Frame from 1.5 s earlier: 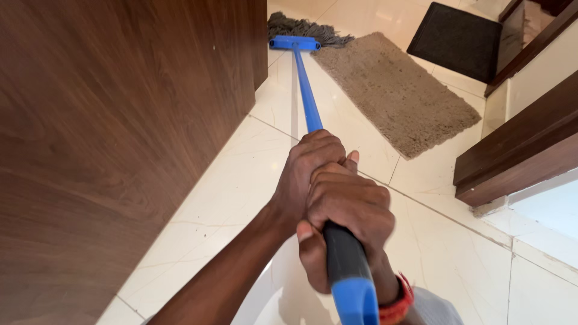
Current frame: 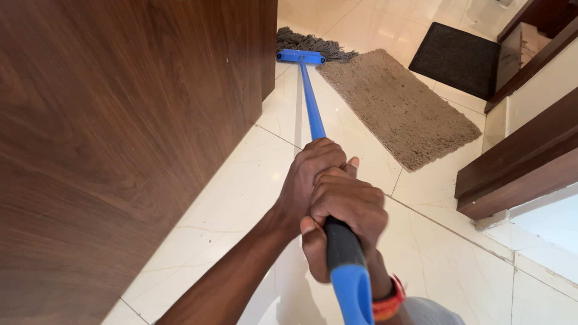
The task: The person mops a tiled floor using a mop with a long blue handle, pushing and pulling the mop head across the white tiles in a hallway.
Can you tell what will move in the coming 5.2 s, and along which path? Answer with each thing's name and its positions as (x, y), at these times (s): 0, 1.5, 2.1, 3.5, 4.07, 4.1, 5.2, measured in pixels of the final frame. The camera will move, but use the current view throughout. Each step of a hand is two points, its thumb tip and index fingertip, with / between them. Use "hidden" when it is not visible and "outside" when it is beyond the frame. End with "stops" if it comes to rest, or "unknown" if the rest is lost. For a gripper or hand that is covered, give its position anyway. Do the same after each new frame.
blue-handled mop with gray string head: (313, 113) (310, 111) (313, 114) (314, 113) (366, 221) (371, 227) (313, 257)
left hand: (356, 163)/(330, 176) (363, 170)/(339, 180) (365, 171)/(338, 182) (369, 174)/(342, 186) (367, 166)/(350, 174) (367, 166)/(350, 173) (383, 323)/outside
right hand: (305, 218)/(322, 228) (312, 220)/(326, 230) (315, 221)/(328, 230) (320, 220)/(334, 232) (326, 207)/(340, 218) (327, 206)/(342, 216) outside

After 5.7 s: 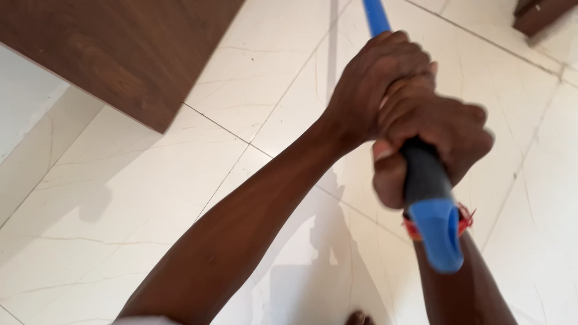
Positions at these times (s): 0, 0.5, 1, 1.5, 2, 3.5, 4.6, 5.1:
blue-handled mop with gray string head: (374, 11) (348, 72) (356, 109) (347, 129) (373, 116) (389, 146) (400, 172) (402, 183)
left hand: (428, 85)/(413, 86) (436, 180)/(414, 184) (464, 265)/(448, 259) (472, 305)/(454, 301) (497, 306)/(476, 300) outside outside outside
right hand: (371, 141)/(390, 154) (337, 288)/(370, 286) outside outside outside outside outside outside

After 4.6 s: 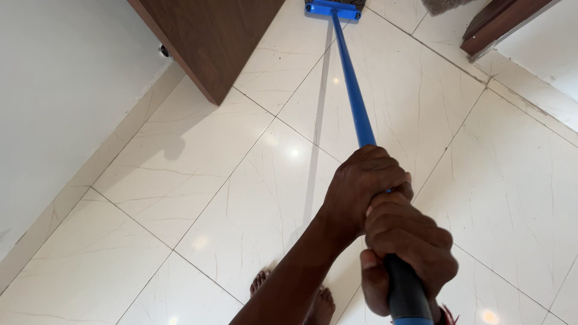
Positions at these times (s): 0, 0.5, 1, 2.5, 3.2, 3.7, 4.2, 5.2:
blue-handled mop with gray string head: (356, 99) (354, 98) (355, 108) (351, 101) (345, 112) (350, 81) (343, 102) (349, 72)
left hand: (409, 195)/(395, 200) (407, 184)/(394, 199) (405, 199)/(385, 211) (393, 195)/(368, 209) (375, 212)/(358, 227) (384, 163)/(363, 175) (384, 208)/(362, 223) (392, 145)/(371, 160)
right hand: (363, 243)/(377, 253) (358, 251)/(376, 259) (370, 284)/(386, 301) (356, 286)/(383, 319) (325, 301)/outside (351, 246)/(359, 264) (328, 296)/outside (351, 216)/(362, 227)

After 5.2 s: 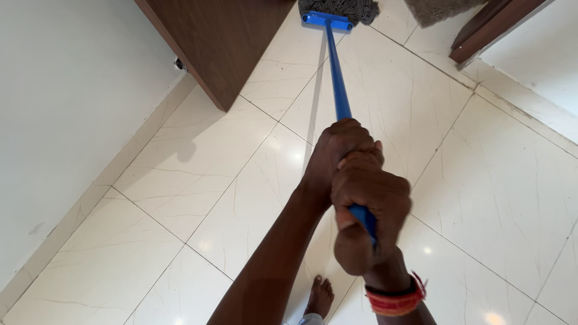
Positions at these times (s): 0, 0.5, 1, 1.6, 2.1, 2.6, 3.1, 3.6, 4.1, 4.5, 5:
blue-handled mop with gray string head: (339, 86) (341, 96) (343, 98) (340, 77) (322, 59) (311, 73) (306, 76) (272, 71) (255, 84) (218, 148) (223, 147)
left hand: (381, 149)/(363, 162) (381, 174)/(361, 194) (372, 177)/(353, 194) (378, 154)/(359, 167) (366, 129)/(354, 139) (369, 143)/(350, 150) (365, 132)/(337, 147) (345, 135)/(328, 124) (309, 133)/(285, 136) (295, 196)/(258, 208) (294, 195)/(269, 203)
right hand: (339, 206)/(352, 219) (348, 264)/(354, 275) (342, 264)/(347, 267) (337, 213)/(354, 223) (331, 178)/(341, 187) (324, 200)/(334, 210) (316, 217)/(321, 225) (302, 174)/(294, 187) (254, 168)/(250, 181) (196, 306)/(202, 310) (211, 278)/(215, 290)

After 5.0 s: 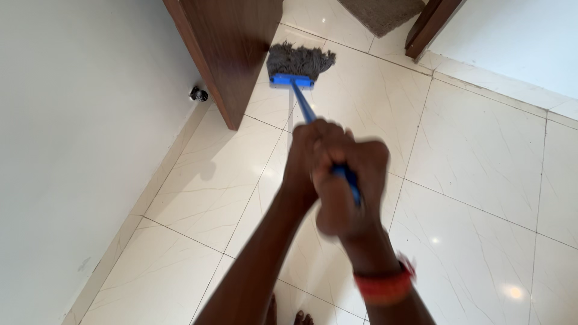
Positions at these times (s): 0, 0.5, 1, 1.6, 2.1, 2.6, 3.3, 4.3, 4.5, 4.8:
blue-handled mop with gray string head: (305, 107) (301, 98) (298, 106) (292, 107) (283, 115) (285, 120) (292, 143) (275, 147) (266, 196) (277, 229)
left hand: (350, 142)/(332, 155) (336, 129)/(321, 136) (337, 151)/(315, 166) (320, 148)/(302, 164) (332, 171)/(305, 188) (331, 167)/(315, 169) (332, 190)/(310, 198) (315, 186)/(296, 193) (305, 256)/(275, 268) (323, 295)/(298, 312)
right hand: (334, 178)/(337, 187) (324, 149)/(321, 159) (313, 191)/(321, 195) (293, 188)/(304, 192) (287, 223)/(300, 238) (306, 203)/(303, 213) (308, 248)/(315, 255) (271, 221)/(276, 230) outside outside

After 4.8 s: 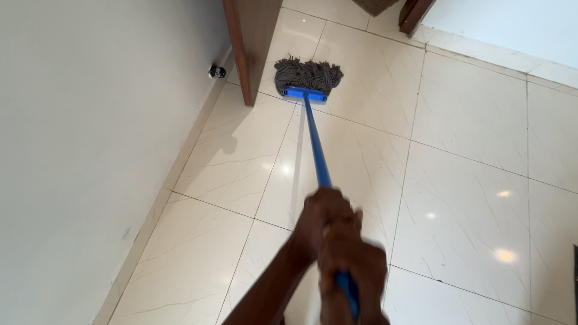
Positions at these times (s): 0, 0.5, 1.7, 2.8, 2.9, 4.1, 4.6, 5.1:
blue-handled mop with gray string head: (317, 149) (331, 146) (330, 175) (334, 216) (337, 224) (327, 196) (319, 256) (317, 241)
left hand: (356, 209)/(337, 225) (385, 189)/(354, 197) (376, 209)/(360, 212) (387, 250)/(359, 236) (391, 261)/(359, 245) (358, 210)/(339, 210) (392, 299)/(377, 262) (371, 278)/(363, 255)
right hand: (328, 271)/(338, 281) (377, 253)/(380, 261) (358, 253)/(358, 265) (393, 305)/outside (401, 323)/outside (351, 266)/(354, 279) outside outside

